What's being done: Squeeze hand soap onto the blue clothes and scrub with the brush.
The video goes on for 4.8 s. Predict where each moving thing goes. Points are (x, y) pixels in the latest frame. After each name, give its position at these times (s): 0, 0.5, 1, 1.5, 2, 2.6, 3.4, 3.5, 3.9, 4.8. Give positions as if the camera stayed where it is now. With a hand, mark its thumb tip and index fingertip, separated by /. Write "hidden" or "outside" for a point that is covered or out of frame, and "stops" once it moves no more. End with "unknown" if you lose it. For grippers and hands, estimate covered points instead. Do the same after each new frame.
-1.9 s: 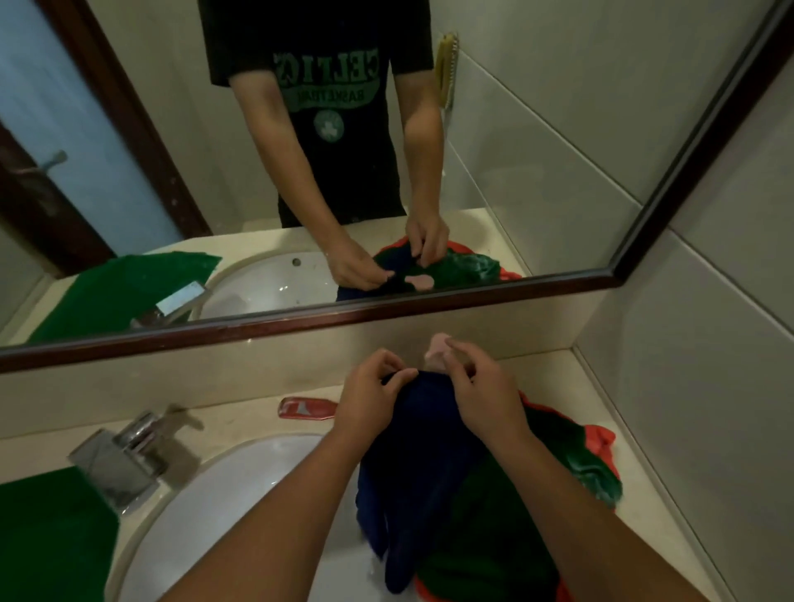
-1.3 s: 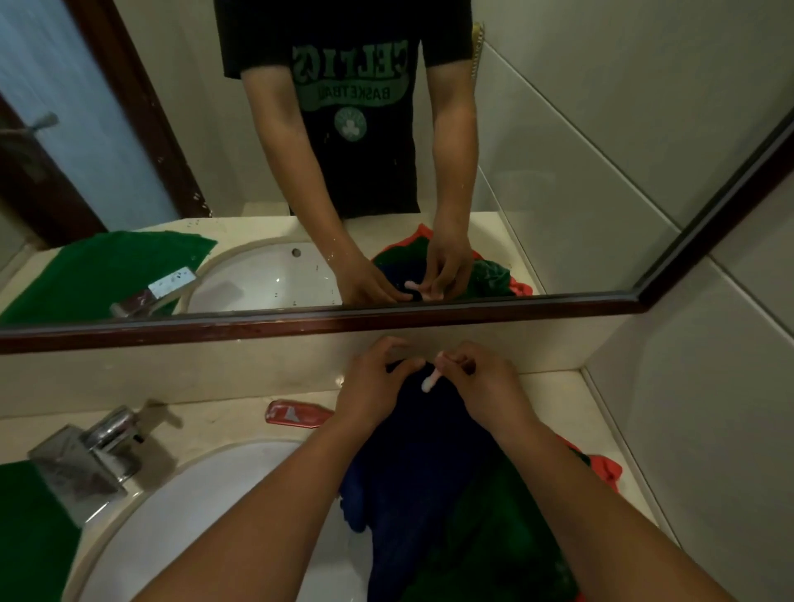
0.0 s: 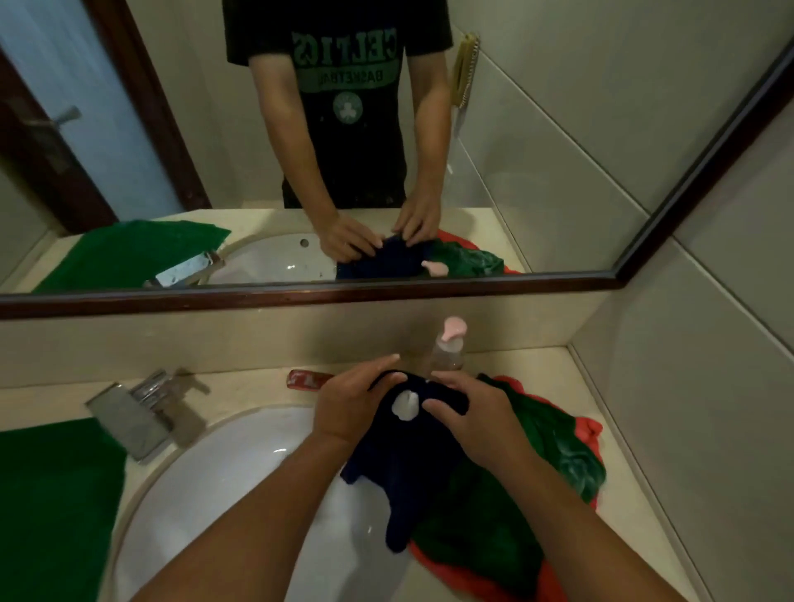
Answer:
dark blue garment: (406, 453) (227, 600) (283, 554) (302, 509) (300, 530) (260, 551) (279, 551) (273, 551) (268, 556) (269, 557)
red scrub brush: (323, 381) (323, 381) (323, 381) (335, 386) (317, 479) (257, 501) (289, 504) (272, 495) (258, 496) (272, 502)
left hand: (396, 371)/(390, 355) (218, 496)/(227, 463) (265, 459)/(261, 438) (286, 449)/(277, 445) (294, 499)/(292, 464) (240, 508)/(227, 473) (255, 522)/(237, 495) (250, 508)/(237, 489) (242, 519)/(236, 487) (239, 526)/(225, 488)
right hand: (425, 401)/(427, 379) (279, 518)/(276, 505) (301, 462)/(303, 451) (342, 397)/(341, 385) (326, 499)/(326, 472) (271, 508)/(268, 486) (289, 512)/(296, 481) (275, 506)/(283, 473) (269, 502)/(267, 478) (299, 503)/(305, 483)

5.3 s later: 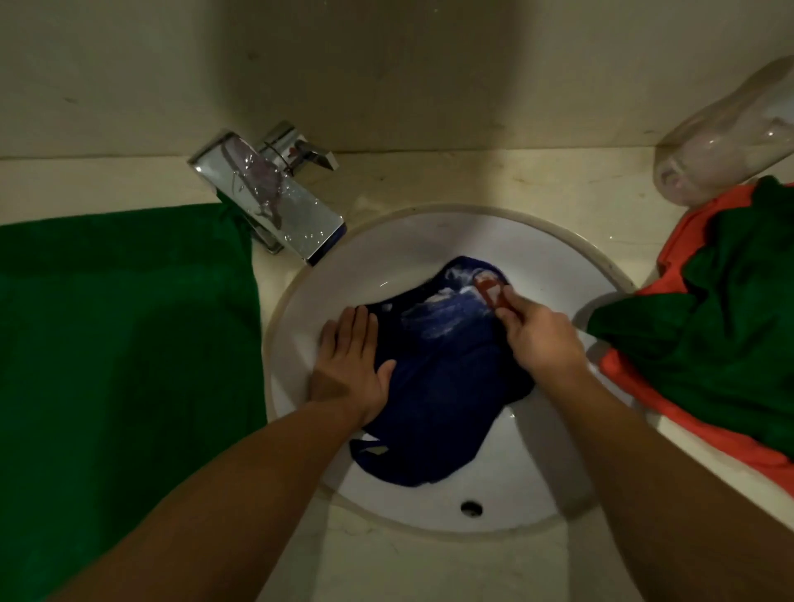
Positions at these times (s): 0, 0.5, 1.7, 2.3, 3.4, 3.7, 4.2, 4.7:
dark blue garment: (437, 376) (437, 374) (431, 364) (422, 359) (429, 351) (435, 345) (417, 354) (418, 335)
red scrub brush: (500, 300) (504, 301) (448, 303) (500, 317) (492, 335) (486, 305) (446, 340) (451, 366)
left hand: (390, 352)/(365, 308) (390, 352)/(361, 309) (388, 355)/(352, 319) (380, 339)/(357, 301) (405, 361)/(374, 327) (416, 373)/(382, 337) (403, 372)/(373, 336) (412, 367)/(383, 330)
right hand: (497, 306)/(499, 289) (498, 307)/(502, 288) (461, 303)/(445, 288) (502, 325)/(501, 304) (498, 342)/(489, 318) (479, 325)/(467, 304) (453, 351)/(444, 328) (471, 371)/(458, 345)

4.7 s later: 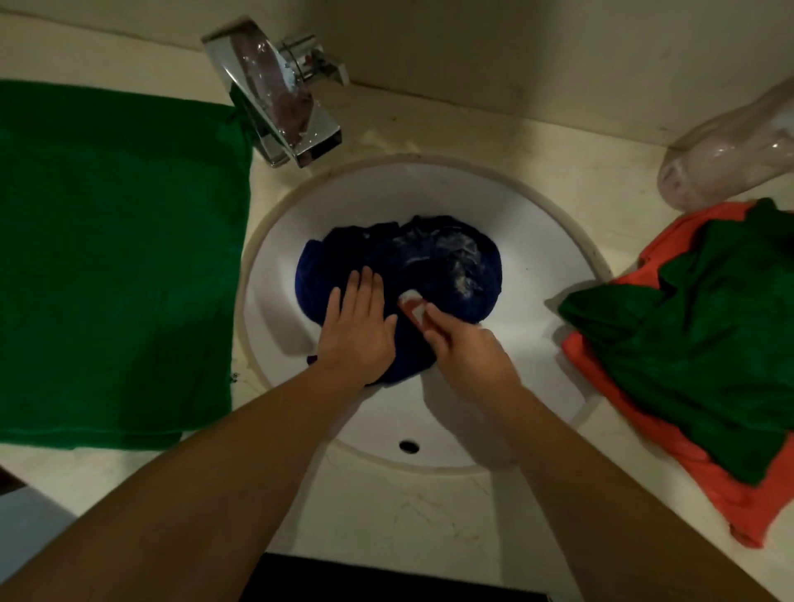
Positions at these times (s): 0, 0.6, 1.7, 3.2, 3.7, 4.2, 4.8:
dark blue garment: (399, 285) (401, 303) (404, 317) (397, 319) (397, 318) (399, 315) (396, 324)
red scrub brush: (423, 318) (480, 305) (429, 271) (475, 276) (503, 286) (496, 278) (409, 281)
left hand: (387, 313)/(368, 274) (377, 320)/(363, 279) (390, 312)/(379, 273) (379, 295)/(360, 254) (380, 294)/(361, 254) (383, 293)/(362, 253) (382, 308)/(367, 264)
right hand: (440, 325)/(435, 301) (480, 308)/(482, 289) (437, 271)/(437, 252) (478, 273)/(479, 258) (505, 278)/(508, 267) (484, 274)/(488, 261) (427, 276)/(426, 256)

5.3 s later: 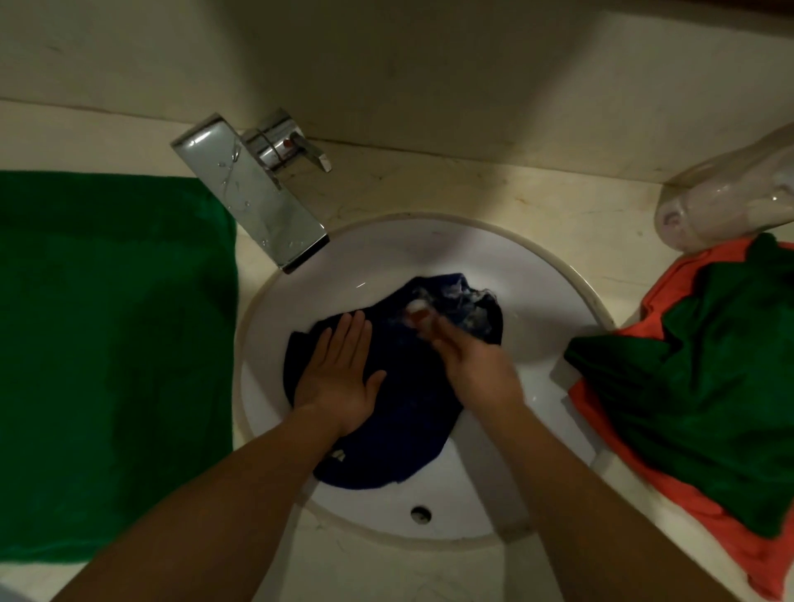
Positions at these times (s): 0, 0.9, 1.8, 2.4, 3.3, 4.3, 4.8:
dark blue garment: (397, 379) (401, 377) (394, 369) (403, 364) (393, 395) (436, 340) (435, 385)
red scrub brush: (431, 326) (458, 328) (467, 322) (576, 217) (566, 223) stops
left hand: (380, 362)/(358, 315) (379, 359)/(359, 316) (400, 333)/(392, 292) (407, 320)/(388, 284) (399, 324)/(389, 304) (446, 426)/(415, 390) (520, 298)/(488, 270)
right hand: (438, 335)/(437, 312) (468, 338)/(472, 315) (471, 340)/(472, 308) (531, 229)/(526, 213) (460, 312)/(461, 317) (517, 432)/(520, 434) (574, 234)/(566, 213)

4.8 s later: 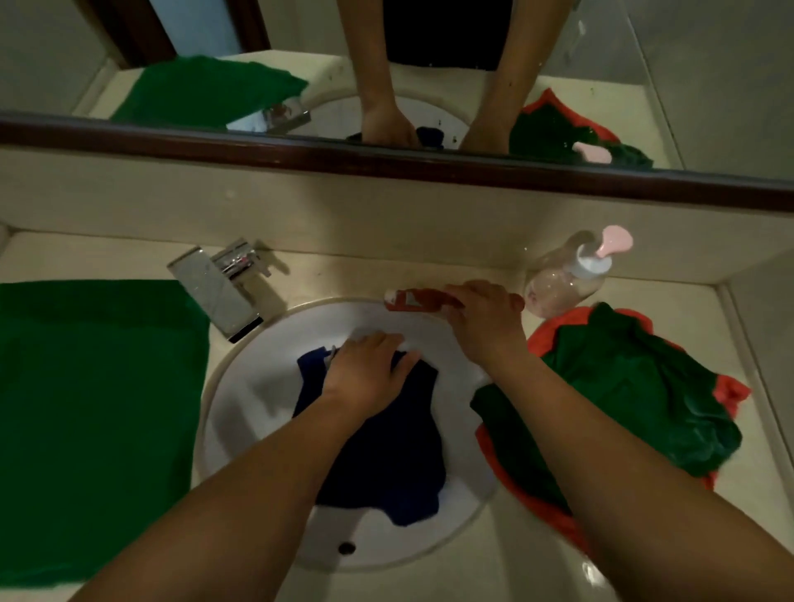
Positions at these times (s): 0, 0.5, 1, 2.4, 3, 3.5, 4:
red scrub brush: (452, 300) (436, 305) (490, 328) (534, 321) (452, 363) (365, 417) (380, 431)
left hand: (413, 353)/(398, 334) (426, 301)/(443, 313) (525, 294)/(524, 300) (563, 271)/(561, 310) (467, 309)/(465, 306) (362, 359)/(369, 378) (339, 375)/(343, 345)
right hand: (451, 306)/(449, 291) (446, 306)/(436, 312) (621, 262)/(615, 255) (603, 237)/(596, 241) (517, 318)/(507, 339) (379, 370)/(366, 370) (373, 393)/(385, 383)

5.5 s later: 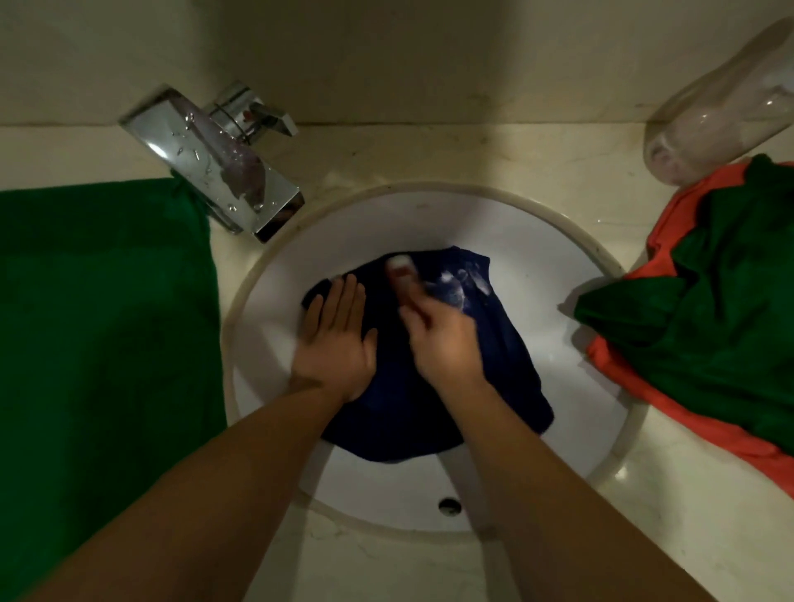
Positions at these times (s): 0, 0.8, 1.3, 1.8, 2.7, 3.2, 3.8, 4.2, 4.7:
dark blue garment: (403, 366) (417, 360) (404, 370) (407, 372) (424, 365) (417, 360) (405, 356) stops
red scrub brush: (412, 295) (442, 296) (398, 297) (400, 295) (461, 306) (488, 318) (449, 308) (499, 302) (440, 294)
right hand: (406, 320)/(398, 289) (423, 317)/(420, 296) (394, 309)/(386, 275) (425, 306)/(414, 274) (457, 321)/(455, 302) (488, 332)/(490, 311) (429, 330)/(425, 300) (474, 309)/(473, 286) (430, 306)/(426, 276)

